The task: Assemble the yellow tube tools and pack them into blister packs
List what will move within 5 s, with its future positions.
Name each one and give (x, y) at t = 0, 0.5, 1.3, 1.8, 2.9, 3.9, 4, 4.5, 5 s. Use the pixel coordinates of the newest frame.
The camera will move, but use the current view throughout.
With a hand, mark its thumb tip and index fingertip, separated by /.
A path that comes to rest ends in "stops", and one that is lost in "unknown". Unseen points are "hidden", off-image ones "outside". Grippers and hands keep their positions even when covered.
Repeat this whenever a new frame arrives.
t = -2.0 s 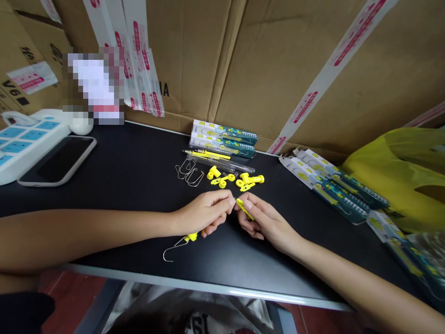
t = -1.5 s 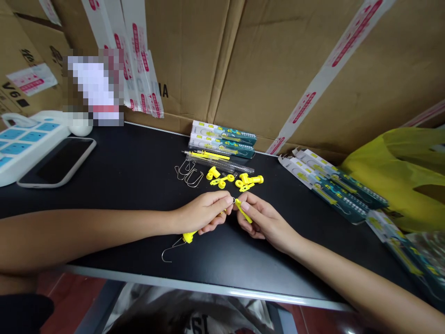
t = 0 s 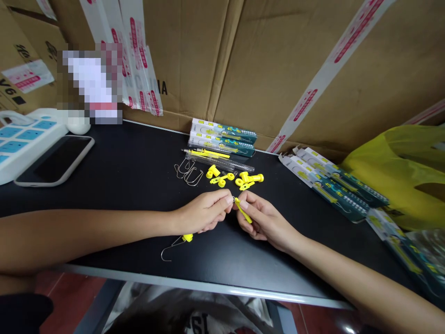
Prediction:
yellow scale rod with spring and metal hook: (188, 238) (188, 238) (188, 237) (187, 237) (204, 222) stops
flat yellow connector stem: (243, 210) (243, 213) (237, 206) (242, 212) (243, 201) (238, 186) (238, 186) (238, 188) (241, 192)
clear plastic tube: (211, 161) (211, 161) (211, 161) (211, 161) (211, 161) (211, 161) (208, 160) (260, 133) (263, 169)
right hand: (239, 200)/(241, 212) (237, 204)/(240, 213) (237, 208)/(241, 213) (235, 216)/(237, 215) (245, 196)/(246, 198) (219, 166)/(220, 160) (218, 165)/(219, 160) (254, 147)/(259, 146) (248, 183)/(249, 177)

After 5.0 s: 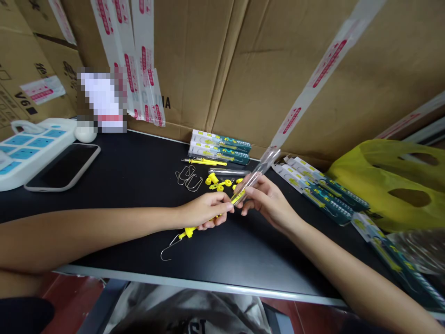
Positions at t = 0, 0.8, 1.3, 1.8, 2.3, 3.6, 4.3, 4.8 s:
yellow scale rod with spring and metal hook: (203, 224) (217, 220) (218, 218) (245, 196) (249, 194) (249, 199) stops
flat yellow connector stem: (238, 197) (255, 187) (261, 187) (289, 167) (297, 162) (294, 164) (301, 164) (303, 166)
clear plastic tube: (257, 174) (262, 179) (268, 180) (302, 159) (311, 154) (270, 182) (270, 185) (269, 186)
left hand: (237, 204)/(231, 210) (235, 211)/(233, 199) (238, 209)/(233, 193) (239, 207)/(234, 200) (238, 210)/(232, 201) (237, 208)/(236, 197) (239, 216)/(237, 198) (238, 216)/(236, 198)
right hand: (245, 188)/(245, 182) (245, 195)/(242, 189) (247, 198)/(245, 189) (275, 175)/(274, 168) (281, 170)/(280, 165) (250, 195)/(246, 193) (248, 198)/(248, 195) (244, 203)/(246, 198)

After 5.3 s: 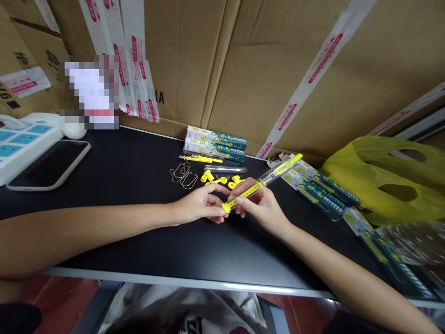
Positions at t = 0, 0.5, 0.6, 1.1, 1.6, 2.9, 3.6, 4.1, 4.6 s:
yellow scale rod with spring and metal hook: (241, 197) (239, 198) (237, 200) (223, 178) (215, 174) (221, 184) stops
flat yellow connector stem: (288, 164) (286, 172) (295, 181) (267, 151) (253, 152) (264, 179) (265, 180) (265, 170) (263, 173)
clear plastic tube: (260, 184) (259, 187) (261, 192) (241, 167) (230, 165) (241, 182) (241, 183) (241, 175) (240, 177)
left hand: (230, 213)/(231, 196) (233, 210)/(232, 211) (234, 209)/(233, 210) (218, 184)/(220, 190) (208, 175)/(211, 185) (215, 181)/(212, 194) (216, 181)/(213, 194) (215, 175)/(213, 191) (215, 176)/(213, 191)
right hand: (234, 199)/(235, 196) (231, 201)/(233, 198) (232, 203)/(232, 197) (247, 178)/(245, 176) (230, 178)/(228, 176) (281, 177)/(276, 175) (281, 178)/(282, 179) (279, 178)/(279, 173) (252, 186)/(250, 180)

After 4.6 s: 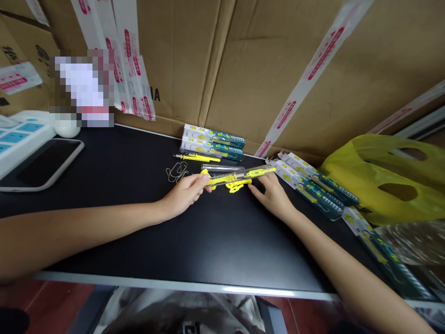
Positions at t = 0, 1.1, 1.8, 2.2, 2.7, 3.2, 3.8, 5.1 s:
flat yellow connector stem: (260, 173) (260, 175) (262, 181) (262, 185) (263, 187) (262, 186) (261, 186) (261, 190)
clear plastic tube: (236, 177) (238, 179) (240, 183) (241, 186) (241, 188) stops
yellow tube end cap: (245, 182) (283, 174) (283, 179) (279, 184) (275, 187) (274, 184) (274, 186) (271, 190)
left hand: (211, 176)/(209, 191) (211, 177)/(209, 193) (212, 179)/(210, 194) (213, 181)/(211, 196) (213, 183)/(211, 198) (213, 183)/(211, 197) (216, 186)/(213, 190) (216, 189)/(212, 189)
right hand: (250, 186)/(248, 180) (282, 181)/(289, 171) (283, 187)/(287, 175) (279, 188)/(279, 180) (276, 185)/(272, 188) (273, 186)/(272, 184) (270, 191)/(270, 182) (275, 186)/(273, 192)

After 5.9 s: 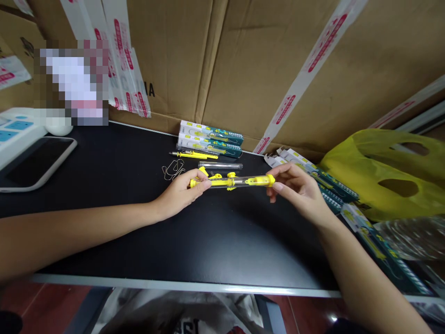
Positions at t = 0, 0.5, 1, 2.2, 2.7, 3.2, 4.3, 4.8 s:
yellow scale rod with spring and metal hook: (215, 183) (211, 182) (209, 176) (210, 179) (214, 182) stops
flat yellow connector stem: (257, 181) (252, 182) (248, 168) (250, 174) (256, 180) stops
clear plastic tube: (233, 182) (229, 182) (226, 172) (228, 177) (232, 181) stops
yellow tube end cap: (268, 180) (264, 181) (259, 165) (262, 173) (265, 180) stops
small yellow round nut: hidden hidden (209, 184) (276, 170) (275, 178) (272, 181) (274, 183) (276, 181)
left hand: (211, 183)/(206, 187) (211, 184)/(203, 183) (206, 175)/(200, 180) (208, 177)/(201, 183) (210, 180)/(203, 185) stops
right hand: (273, 185)/(269, 178) (265, 185)/(264, 180) (247, 187)/(245, 182) (277, 174)/(281, 169) (273, 182)/(277, 175) (271, 183)/(274, 178) (272, 185)/(274, 182) (275, 183)/(276, 180)

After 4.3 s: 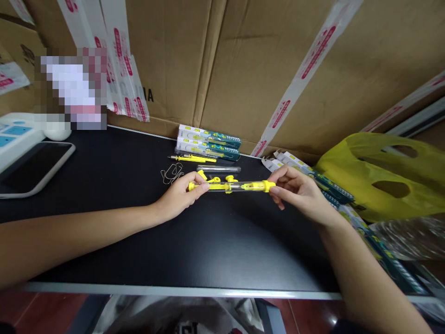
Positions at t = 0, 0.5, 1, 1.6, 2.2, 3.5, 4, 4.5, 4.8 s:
right hand: (270, 189)/(271, 185) (273, 186)/(274, 184) (271, 187)/(272, 184) (269, 189)/(269, 182) (270, 181)/(268, 192) (269, 183)/(268, 193) (270, 186)/(270, 183) stops

